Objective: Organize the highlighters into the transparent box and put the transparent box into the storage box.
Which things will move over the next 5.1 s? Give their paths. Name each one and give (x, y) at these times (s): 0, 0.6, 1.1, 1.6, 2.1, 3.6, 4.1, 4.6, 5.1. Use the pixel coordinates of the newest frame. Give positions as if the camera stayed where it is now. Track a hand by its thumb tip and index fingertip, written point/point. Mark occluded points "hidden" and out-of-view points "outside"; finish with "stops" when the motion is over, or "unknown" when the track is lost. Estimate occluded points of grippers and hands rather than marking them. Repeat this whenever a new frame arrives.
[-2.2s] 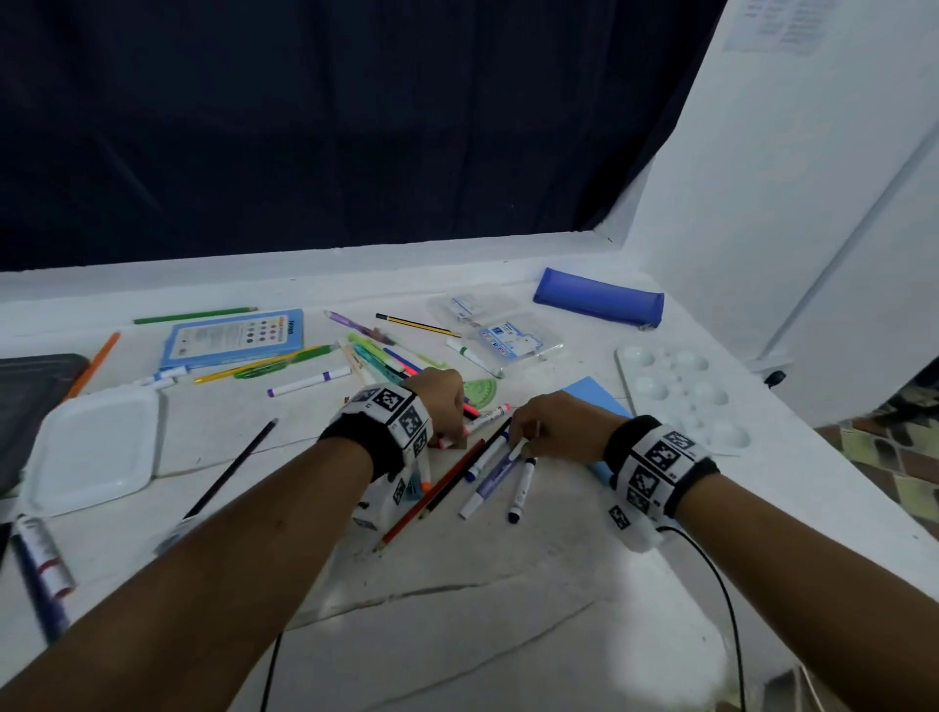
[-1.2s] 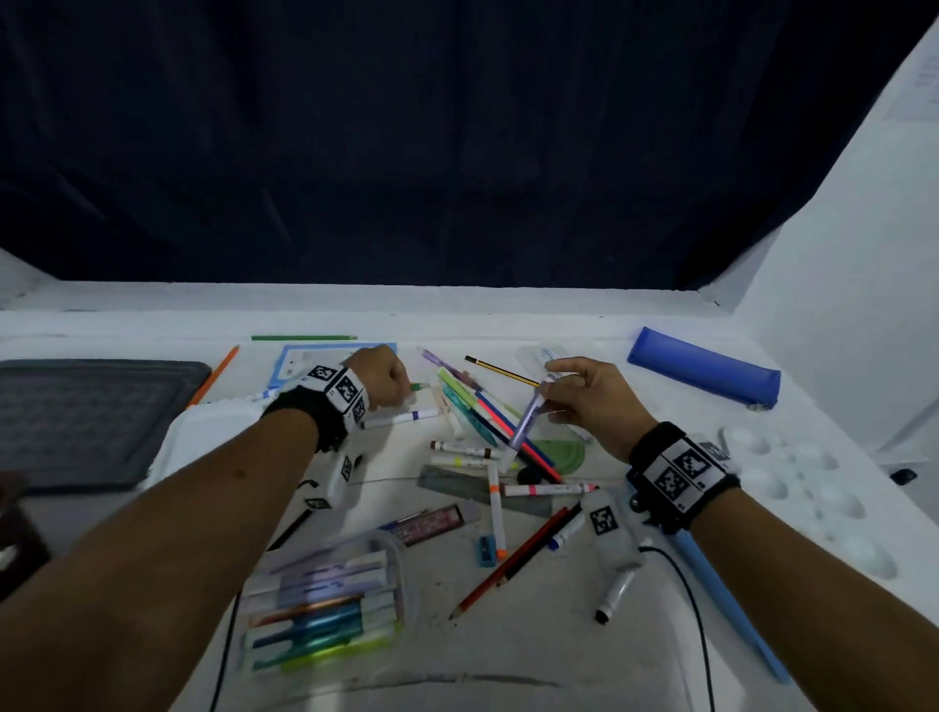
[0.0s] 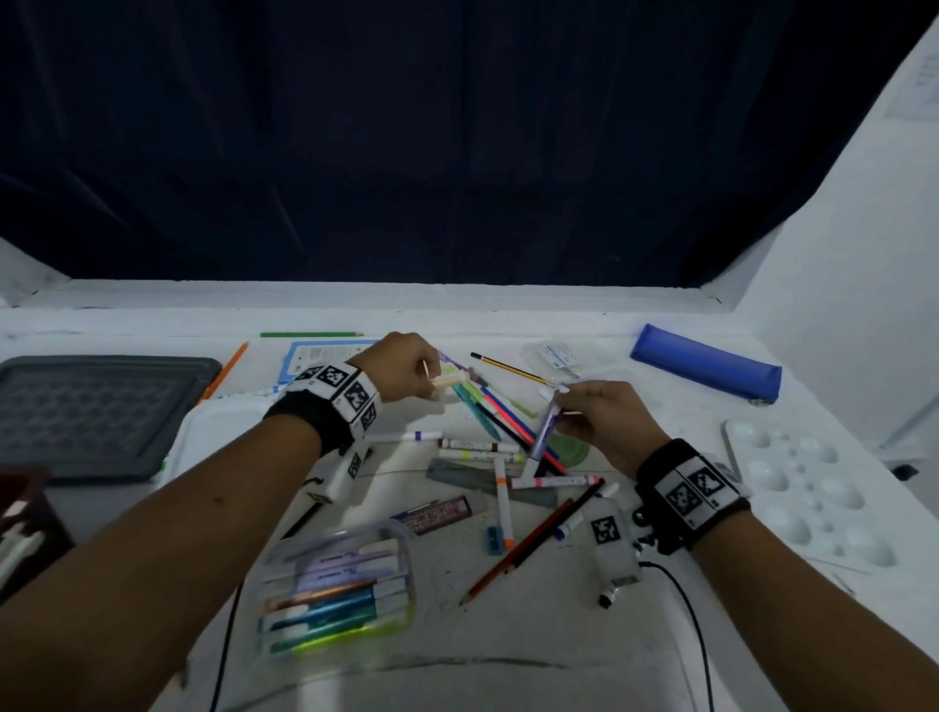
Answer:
purple highlighter: (543, 433) (490, 526) (482, 614) (459, 612) (328, 603) (335, 611) stops
peach highlighter: (445, 380) (380, 519) (380, 576) (371, 579) hidden (336, 593) stops
clear hinged plastic case: (572, 361) (572, 361) (572, 361) (572, 361) (572, 361) (572, 361) (572, 361) (572, 361) (580, 381)
black pencil: (555, 526) (555, 526) (555, 526) (555, 526) (555, 526) (555, 526) (554, 529) (553, 531) (563, 547)
left hand: (436, 397)/(432, 384) (339, 525)/(364, 514) (331, 594)/(344, 582) (326, 591)/(325, 592) (268, 565)/(282, 542) (264, 568)/(276, 546) (375, 487)/(381, 474) (481, 466)/(492, 444) (458, 422)/(472, 410)
right hand: (555, 398)/(552, 405) (535, 510)/(529, 506) (528, 624)/(528, 614) (509, 612)/(517, 598) (355, 594)/(385, 591) (377, 599)/(370, 592) (521, 501)/(507, 511) (596, 508)/(584, 478) (582, 444)/(598, 390)

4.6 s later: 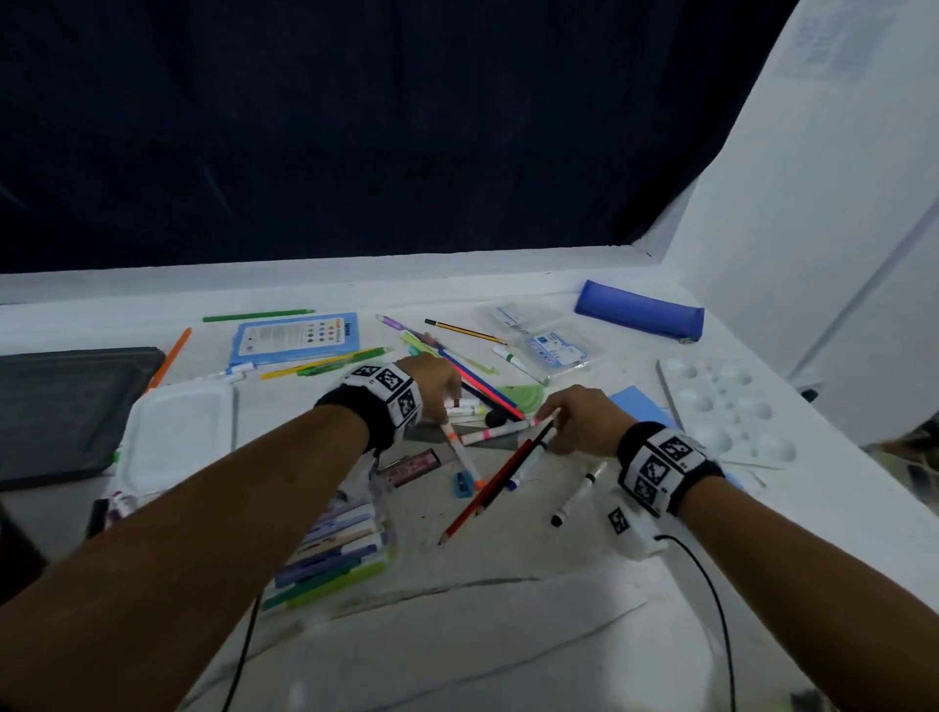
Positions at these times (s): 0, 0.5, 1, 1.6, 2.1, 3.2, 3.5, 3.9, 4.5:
white plastic lid: (178, 436) (178, 436) (178, 436) (208, 447) (184, 432) (204, 439) (209, 441) (203, 444) (298, 436)
dark purple pencil: (293, 457) (293, 457) (293, 457) (293, 457) (293, 457) (293, 457) (293, 457) (260, 478) (337, 445)
left hand: (445, 420)/(453, 400) (419, 383)/(432, 371) (393, 362)/(403, 351) (252, 430)/(251, 399) (498, 405)/(510, 391) (366, 361)/(367, 365) (242, 413)/(219, 403) (202, 448)/(178, 423) (238, 447)/(237, 419)
right hand: (553, 446)/(540, 421) (537, 392)/(547, 343) (552, 382)/(553, 359) (452, 387)/(444, 369) (674, 476)/(666, 484) (477, 399)/(470, 380) (350, 403)/(337, 393) (304, 445)/(300, 442) (343, 379)/(333, 374)

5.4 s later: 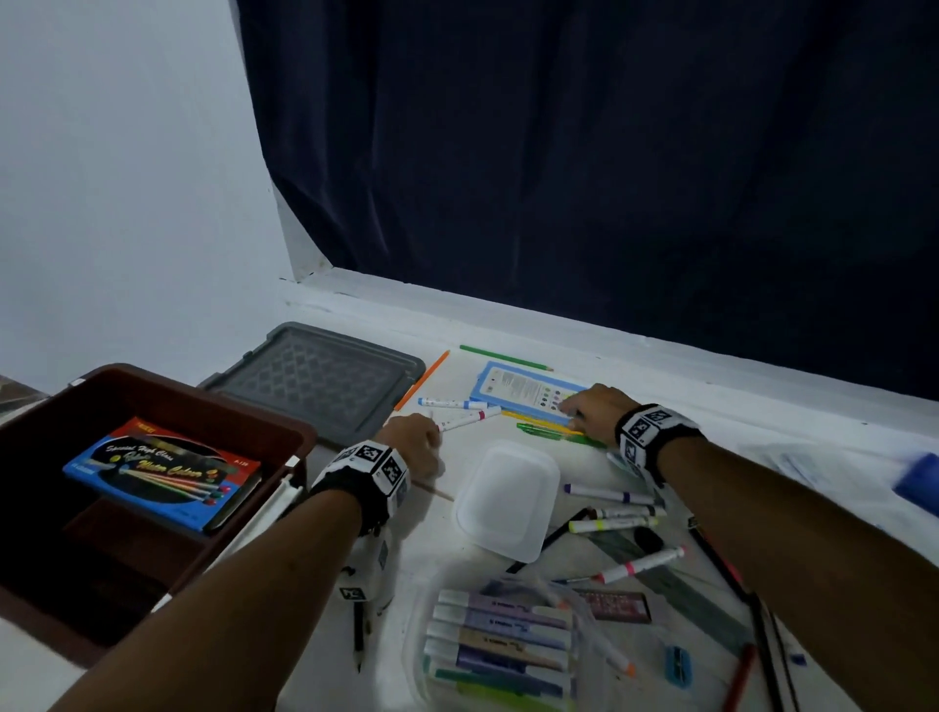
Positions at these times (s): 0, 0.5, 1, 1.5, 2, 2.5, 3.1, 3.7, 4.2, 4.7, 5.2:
transparent highlighter box: (499, 646) (499, 646) (499, 646) (499, 646) (499, 646) (500, 633) outside (540, 634) (540, 634) (546, 630) (538, 628)
white plastic lid: (506, 498) (506, 498) (506, 498) (486, 475) (494, 495) (493, 506) (498, 507) (496, 559) (514, 701) (529, 674) (520, 675)
flat blue packaging box with label: (531, 393) (626, 376) (634, 428) stops
left hand: (434, 463)/(437, 445) (482, 452)/(471, 453) (483, 458)/(474, 442) (445, 440)/(437, 428) (454, 476)/(440, 450) (452, 497)/(438, 469) (457, 500)/(454, 469) (447, 529)/(448, 508) (426, 661)/(425, 682) (439, 675)/(430, 617) (441, 657)/(432, 662)
right hand: (569, 420)/(567, 410) (692, 398)/(688, 411) (642, 510)/(636, 502) (653, 537)/(646, 522) (705, 536)/(698, 516) (574, 637)/(581, 609) outside/(632, 687) (641, 630)/(624, 654) outside/(623, 683) (622, 663)/(621, 653) (610, 672)/(608, 664)

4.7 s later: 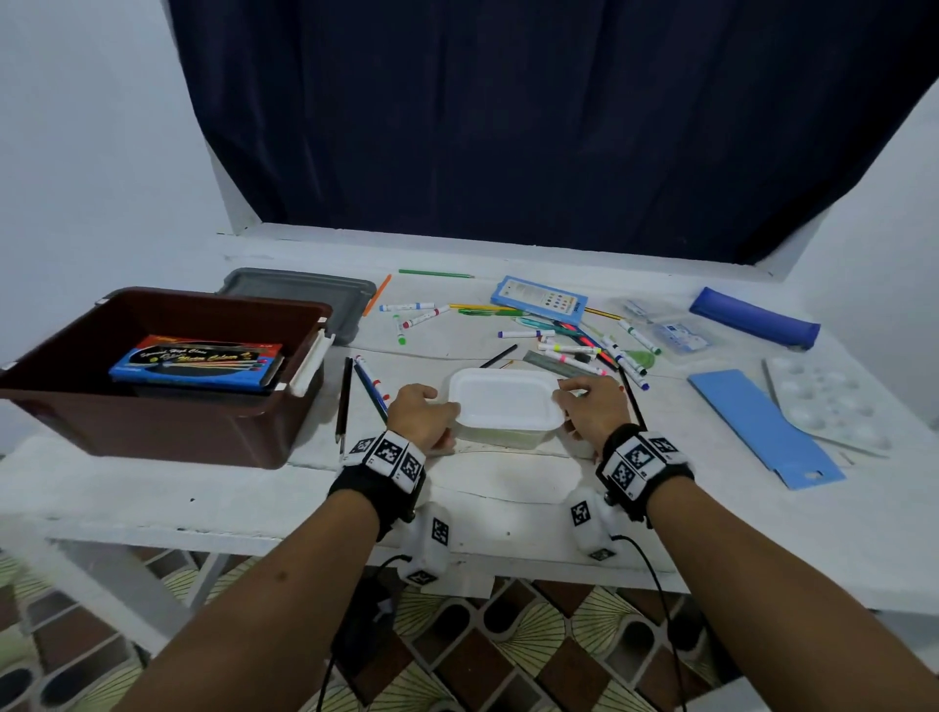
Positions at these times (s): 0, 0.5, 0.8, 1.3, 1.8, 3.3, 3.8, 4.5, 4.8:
transparent highlighter box: (506, 420) (501, 420) (500, 419) (501, 421) (500, 422) (520, 473) (521, 472) (502, 437) (431, 348)
white plastic lid: (506, 399) (502, 400) (500, 399) (501, 402) (500, 405) (522, 463) (523, 462) (503, 420) (429, 328)
left hand: (457, 409)/(440, 394) (455, 403)/(449, 409) (451, 404)/(449, 410) (444, 390)/(444, 412) (444, 394)/(442, 416) (473, 426)/(470, 431) (471, 424)/(470, 432) (443, 399)/(441, 407) (322, 308)/(327, 317)
right hand: (554, 389)/(553, 388) (549, 396)/(547, 395) (549, 397)/(552, 402) (546, 409)/(553, 417) (545, 408)/(551, 423) (575, 435)/(589, 447) (575, 431)/(590, 453) (568, 430)/(574, 431) (496, 330)/(502, 338)

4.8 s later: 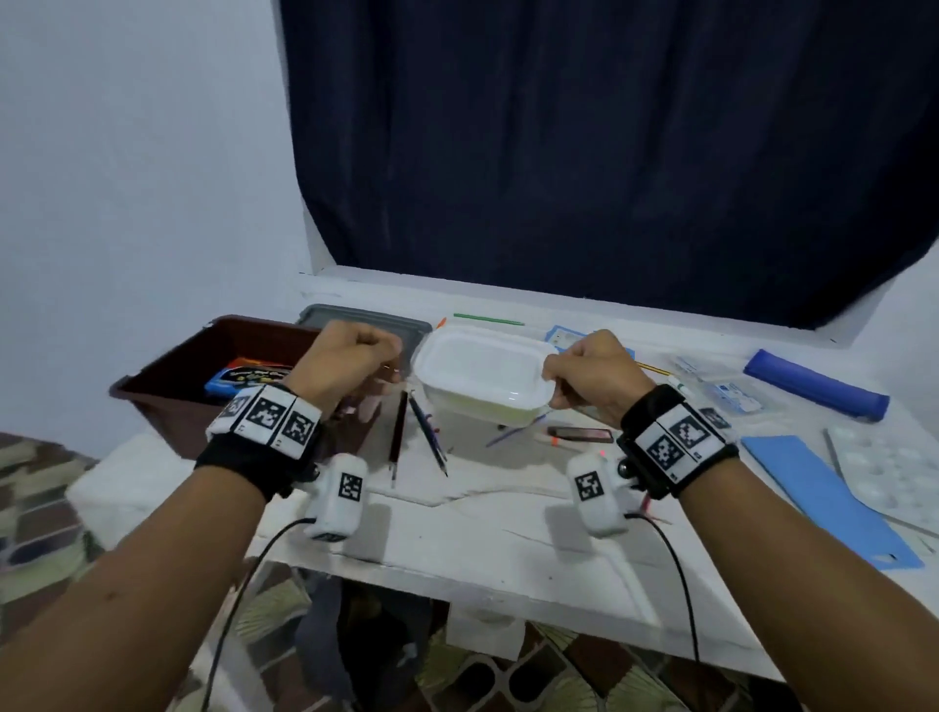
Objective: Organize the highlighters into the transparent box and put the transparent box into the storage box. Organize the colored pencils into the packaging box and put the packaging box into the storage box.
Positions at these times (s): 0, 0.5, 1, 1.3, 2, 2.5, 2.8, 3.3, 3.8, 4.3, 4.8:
transparent highlighter box: (484, 388) (302, 351) (290, 377) (282, 378) (263, 374) (256, 369) stops
white plastic lid: (484, 368) (299, 330) (289, 363) (274, 361) (263, 358) stops
clear hinged plastic case: (719, 391) (719, 391) (719, 391) (719, 391) (719, 391) (719, 391) (719, 391) (719, 391) (719, 391) (704, 382) (712, 351)
left hand: (395, 344)/(398, 352) (159, 346)/(161, 346) (169, 352)/(175, 332) (167, 351)/(181, 339) (179, 340)/(183, 327) (364, 362)/(371, 362) (545, 456)/(550, 462) (643, 468)/(643, 473) (642, 415)/(643, 391) (634, 428)/(637, 398) (636, 429)/(632, 404)
right hand: (549, 374)/(555, 382) (326, 318)/(335, 308) (289, 334)/(302, 328) (230, 383)/(241, 359) (223, 345)/(236, 334) (429, 430)/(437, 425) (593, 533)/(595, 527) (733, 542)/(734, 541) (727, 411)/(730, 403) (701, 419)/(728, 407) (746, 364)/(748, 365)

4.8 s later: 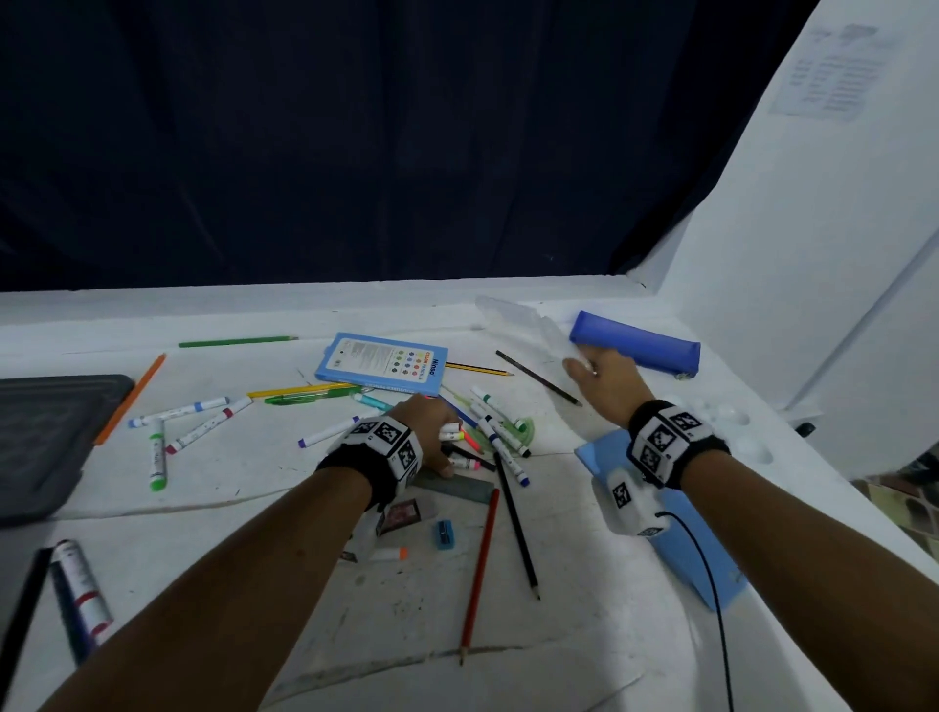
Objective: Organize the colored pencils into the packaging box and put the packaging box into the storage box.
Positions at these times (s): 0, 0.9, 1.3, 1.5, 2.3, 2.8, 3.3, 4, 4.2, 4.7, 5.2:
clear hinged plastic case: (531, 332) (513, 533) (479, 633) (436, 667) outside outside (392, 643) (390, 634) stops
white marker with orange cap: (381, 553) (381, 553) (381, 553) (381, 553) (381, 553) (381, 553) (381, 553) (381, 553) (381, 553) (337, 551) (338, 542)
left hand: (455, 475)/(447, 433) (541, 518)/(534, 471) (504, 643)/(510, 552) (345, 680)/(391, 626) outside outside outside outside/(230, 698) (104, 676)/(126, 635) (101, 600)/(104, 585) (108, 535)/(143, 513)
right hand: (567, 358)/(569, 353) (585, 515)/(556, 524) (582, 631)/(566, 659) (572, 688)/(554, 690) outside outside outside/(526, 707) (454, 661)/(460, 624) (388, 594)/(401, 590) (381, 564)/(383, 539) (374, 550)/(366, 544)

